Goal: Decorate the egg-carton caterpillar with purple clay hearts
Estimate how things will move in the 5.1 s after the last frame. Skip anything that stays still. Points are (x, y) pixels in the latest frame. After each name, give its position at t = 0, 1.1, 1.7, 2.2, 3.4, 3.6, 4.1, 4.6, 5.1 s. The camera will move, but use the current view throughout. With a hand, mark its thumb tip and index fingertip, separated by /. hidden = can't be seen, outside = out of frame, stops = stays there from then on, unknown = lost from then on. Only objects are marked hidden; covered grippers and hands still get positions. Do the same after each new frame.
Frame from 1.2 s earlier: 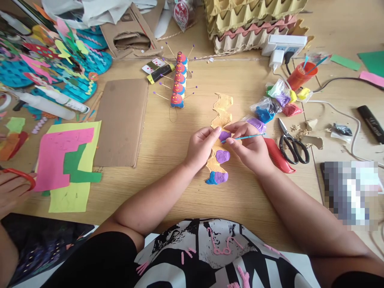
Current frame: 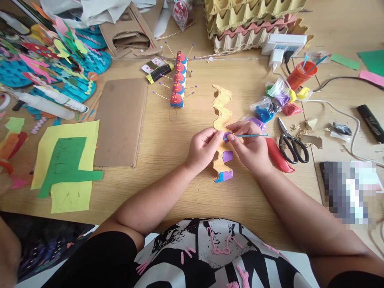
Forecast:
thin blue sculpting tool: (246, 136) (247, 134) (247, 133) (246, 133) (247, 132) (247, 132) (248, 132) (250, 132) (252, 131)
left hand: (226, 130)/(217, 145) (228, 131)/(216, 147) (229, 133)/(216, 149) (230, 133)/(217, 149) (227, 127)/(223, 137) (226, 127)/(222, 138) (226, 127)/(222, 139) (224, 128)/(221, 142) (228, 130)/(220, 147)
right hand: (226, 137)/(235, 138) (229, 134)/(236, 137) (232, 132)/(238, 135) (236, 130)/(239, 135) (237, 132)/(240, 135) (238, 131)/(241, 136) (236, 132)/(240, 136) (235, 130)/(240, 133) (235, 128)/(241, 133)

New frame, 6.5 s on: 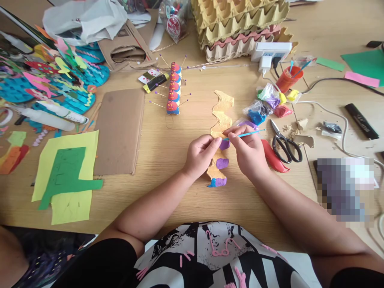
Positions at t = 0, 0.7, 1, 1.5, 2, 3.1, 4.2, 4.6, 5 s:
left hand: (224, 137)/(215, 152) (221, 136)/(214, 152) (216, 132)/(215, 146) (215, 130)/(218, 140) stops

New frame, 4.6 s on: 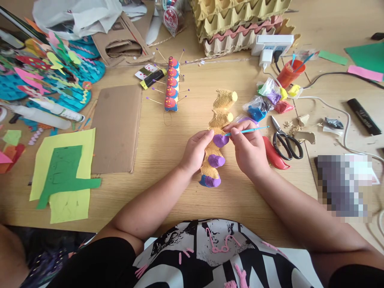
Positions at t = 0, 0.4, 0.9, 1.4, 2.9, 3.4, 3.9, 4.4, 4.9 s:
yellow egg-carton strip with purple clay: (218, 138) (217, 138) (215, 130) (216, 132) (219, 134) stops
left hand: (216, 127)/(217, 138) (216, 125)/(218, 137) (213, 128)/(213, 142) (215, 129)/(211, 144) (219, 131)/(209, 150) stops
right hand: (230, 128)/(236, 132) (227, 131)/(233, 133) (227, 131)/(233, 134) (226, 132)/(229, 136) (224, 134)/(230, 136) (225, 133)/(230, 136) stops

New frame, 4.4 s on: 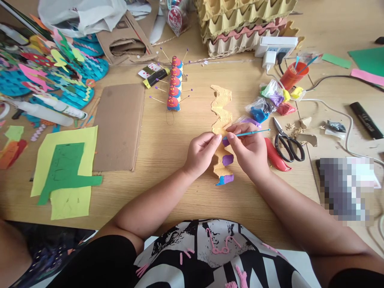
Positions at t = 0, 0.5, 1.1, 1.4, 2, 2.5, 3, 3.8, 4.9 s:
left hand: (224, 133)/(212, 150) (223, 133)/(210, 150) (224, 134)/(214, 151) (226, 134)/(215, 151) (224, 134)/(214, 151) (225, 135)/(213, 152) (224, 135)/(214, 152) (217, 130)/(215, 144) (218, 130)/(219, 140)
right hand: (226, 132)/(232, 136) (228, 131)/(234, 135) (228, 132)/(234, 135) (228, 132)/(234, 135) (230, 131)/(236, 134) (229, 132)/(235, 134) (230, 130)/(237, 134) (233, 129)/(237, 133) (224, 135)/(231, 139)

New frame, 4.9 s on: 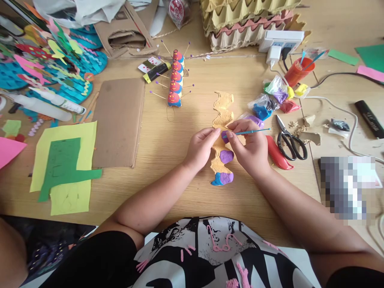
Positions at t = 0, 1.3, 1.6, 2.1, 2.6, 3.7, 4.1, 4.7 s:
thin blue sculpting tool: (248, 132) (248, 134) (249, 134) (247, 135) (258, 127) (249, 132) (250, 135) (248, 135)
left hand: (221, 127)/(221, 137) (215, 118)/(225, 129) (214, 118)/(227, 127) (216, 115)/(225, 129) (218, 120)/(221, 134) (213, 129)/(222, 122) (215, 127)/(224, 122) (217, 128)/(226, 123)
right hand: (227, 132)/(234, 136) (228, 134)/(232, 135) (228, 135)/(231, 137) (226, 135)/(230, 139) (241, 126)/(243, 130) (231, 135)/(238, 136) (230, 135)/(236, 138) (229, 135)/(235, 139)

